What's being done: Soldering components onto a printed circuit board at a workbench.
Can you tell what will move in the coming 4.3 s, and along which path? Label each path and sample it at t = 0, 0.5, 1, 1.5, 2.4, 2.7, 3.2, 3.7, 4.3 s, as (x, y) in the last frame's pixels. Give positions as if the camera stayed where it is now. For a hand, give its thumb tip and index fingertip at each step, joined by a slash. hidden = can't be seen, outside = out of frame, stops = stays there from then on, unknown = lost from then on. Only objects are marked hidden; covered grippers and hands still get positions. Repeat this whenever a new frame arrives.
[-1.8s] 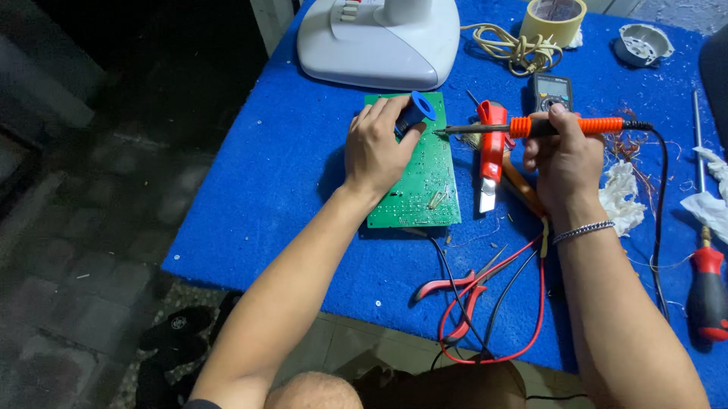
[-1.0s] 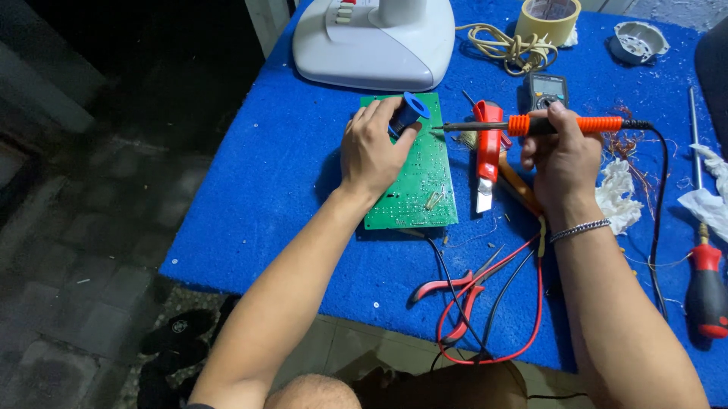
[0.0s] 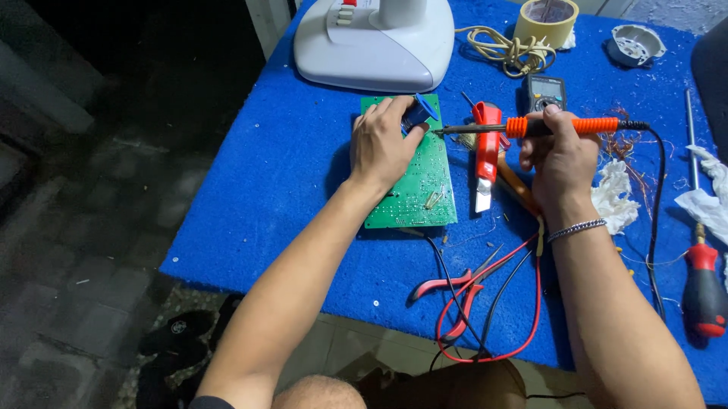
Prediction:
orange soldering iron: (532, 127) (532, 127) (539, 125) (531, 129) (534, 129) (536, 127) (532, 128) (544, 112) (530, 102)
blue solder wire spool: (417, 112) (418, 110) (409, 108) (421, 115) (355, 87) (333, 99) (335, 100) (319, 115) (319, 115)
green printed circuit board: (409, 164) (409, 164) (409, 164) (409, 164) (409, 164) (409, 164) (409, 164) (409, 164) (454, 145)
left hand: (423, 126)/(413, 106) (424, 122)/(415, 99) (411, 120)/(411, 96) (418, 130)/(422, 110) (366, 96)/(344, 80) (344, 102)/(313, 88) (345, 105)/(318, 90) (342, 100)/(309, 78) (442, 125)/(442, 103)
right hand: (548, 109)/(534, 120) (545, 110)/(530, 121) (555, 109)/(537, 118) (546, 110)/(529, 121) (548, 111)/(534, 124) (553, 110)/(537, 120) (548, 110)/(531, 120) (560, 108)/(545, 98) (507, 148)/(530, 82)

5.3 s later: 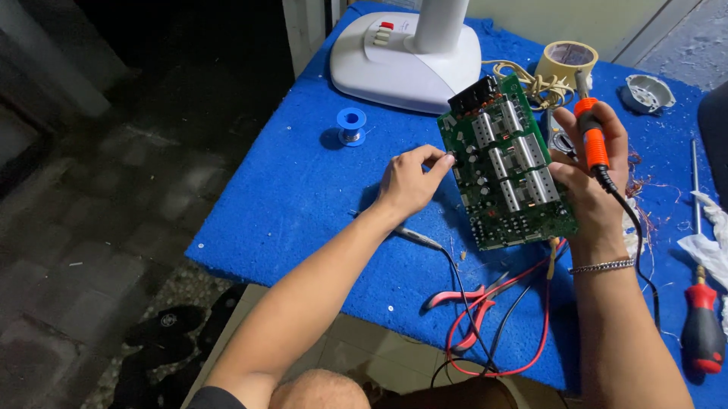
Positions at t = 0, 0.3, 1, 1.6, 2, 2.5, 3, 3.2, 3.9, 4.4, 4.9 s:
orange soldering iron: (589, 123) (580, 129) (587, 121) (625, 124) (545, 137) (533, 135) (575, 148) (559, 157) (544, 166) (543, 167) (553, 164)
green printed circuit board: (506, 162) (502, 163) (496, 159) (485, 123) (474, 153) (466, 157) (462, 158) (460, 157) (463, 160) (462, 160) (487, 157)
left hand: (450, 158)/(448, 163) (450, 157)/(445, 169) (454, 142)/(447, 150) (444, 118)/(439, 119) (423, 128)/(449, 127) (415, 164)/(441, 147) (399, 171)/(419, 159) (395, 173)/(411, 173) (403, 172)/(419, 170) (397, 173)/(414, 168) (422, 161)/(433, 170)
right hand: (550, 172)/(597, 109) (552, 170)/(585, 110) (550, 177)/(594, 106) (608, 149)/(630, 111) (497, 176)/(535, 133) (483, 177)/(521, 129) (610, 148)/(573, 135) (586, 148)/(556, 141) (562, 154)/(539, 154) (552, 156)/(536, 159) (564, 150)/(547, 149)

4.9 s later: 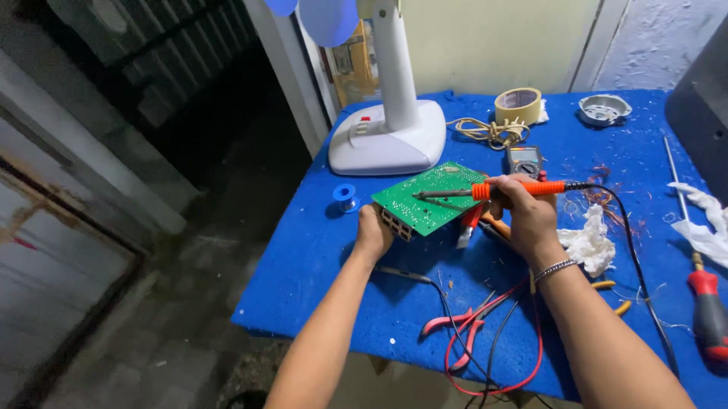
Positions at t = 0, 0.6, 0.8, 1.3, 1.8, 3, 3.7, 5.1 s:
orange soldering iron: (496, 191) (493, 193) (494, 192) (491, 193) (495, 191) (497, 174) (478, 185) (436, 204)
blue solder wire spool: (345, 198) (345, 198) (345, 198) (345, 198) (345, 198) (345, 198) (343, 198) (395, 211)
green printed circuit board: (432, 198) (431, 199) (432, 199) (431, 199) (431, 199) (429, 199) (403, 212) (403, 212)
left hand: (393, 212)/(404, 217) (388, 218)/(400, 217) (392, 217)/(397, 225) (392, 217)/(399, 221) (393, 216)/(401, 217) (380, 226)/(388, 227) (352, 200)/(341, 183) (413, 214)/(402, 191)
right hand: (499, 178)/(489, 180) (496, 181)/(484, 182) (498, 180)/(487, 187) (495, 182)/(484, 186) (496, 178)/(486, 183) (505, 174)/(494, 164) (481, 184)/(474, 173) (425, 218)/(420, 199)

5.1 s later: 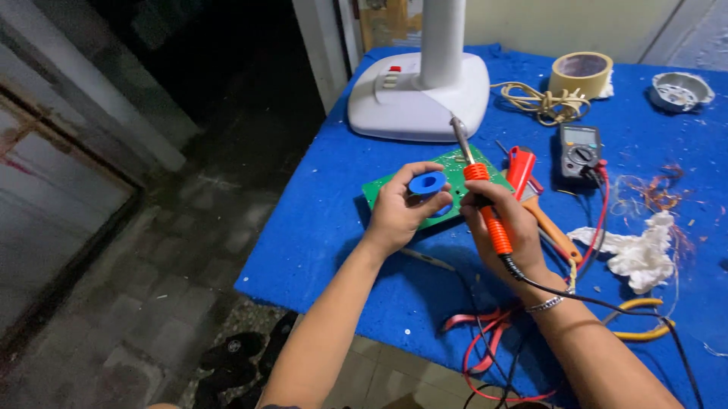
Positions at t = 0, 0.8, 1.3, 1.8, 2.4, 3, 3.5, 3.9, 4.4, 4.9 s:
orange soldering iron: (482, 191) (480, 190) (502, 187) (482, 201) (473, 205) (473, 206) (474, 206) (473, 206) (472, 208) (483, 201)
blue solder wire spool: (429, 192) (434, 195) (346, 166) (355, 187) stops
left hand: (452, 199)/(439, 168) (457, 208)/(448, 170) (361, 168)/(338, 141) (368, 189)/(355, 170) (371, 190)/(359, 170) stops
right hand: (465, 205)/(464, 183) (467, 205)/(466, 180) (505, 189)/(489, 176) (487, 193)/(479, 190) (477, 199)/(471, 195) (476, 199)/(470, 197) (475, 201)/(470, 196) (474, 201)/(468, 197) (473, 203)/(469, 199) (487, 193)/(480, 190)

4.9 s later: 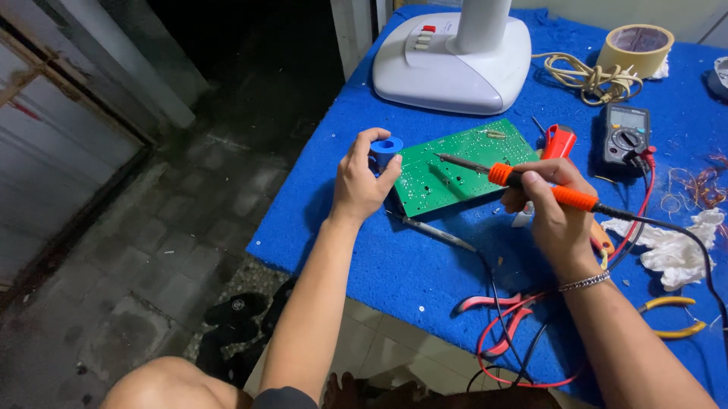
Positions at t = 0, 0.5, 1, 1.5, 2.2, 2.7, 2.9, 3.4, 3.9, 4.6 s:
orange soldering iron: (519, 181) (509, 184) (512, 183) (508, 185) (507, 186) (521, 184) (519, 177) (455, 163) (528, 144) (695, 144)
blue solder wire spool: (386, 153) (392, 158) (391, 158) (392, 158) (394, 159) (353, 144) (357, 149) hidden hidden (366, 166)
green printed circuit board: (464, 167) (464, 167) (464, 167) (464, 167) (464, 167) (464, 167) (464, 167) (455, 163) (540, 161) (597, 129)
left hand: (399, 156)/(385, 134) (405, 161)/(394, 138) (404, 161)/(393, 138) (405, 161)/(394, 137) (406, 162)/(396, 137) (365, 144)/(344, 123) (369, 150)/(349, 133) (385, 110)/(375, 105) (481, 79)/(479, 76) (468, 182)/(469, 180)
right hand: (525, 173)/(516, 169) (514, 178)/(506, 174) (517, 176)/(509, 172) (514, 178)/(506, 174) (511, 180)/(505, 175) (529, 175)/(518, 171) (517, 184)/(508, 166) (460, 186)/(443, 162) (498, 176)/(531, 127) (661, 141)/(720, 115)

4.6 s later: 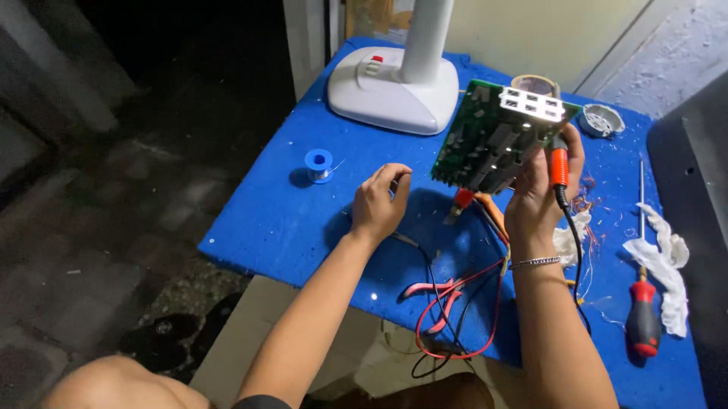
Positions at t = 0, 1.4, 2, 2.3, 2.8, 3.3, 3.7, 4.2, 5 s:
orange soldering iron: (559, 148) (565, 142) (488, 170) (483, 173) (474, 181) stops
green printed circuit board: (500, 136) (459, 169) (409, 177) stops
left hand: (410, 175)/(410, 174) (432, 168)/(420, 188) (368, 187)/(375, 184) (369, 185)/(382, 189) (364, 193)/(376, 190) (360, 196)/(371, 193) (361, 198)/(373, 193) (362, 200)/(371, 198) (361, 202)/(367, 201)
right hand: (539, 145)/(571, 129) (510, 173)/(567, 146) (508, 170)/(490, 156) (495, 164)/(481, 159) (484, 168)/(469, 169) stops

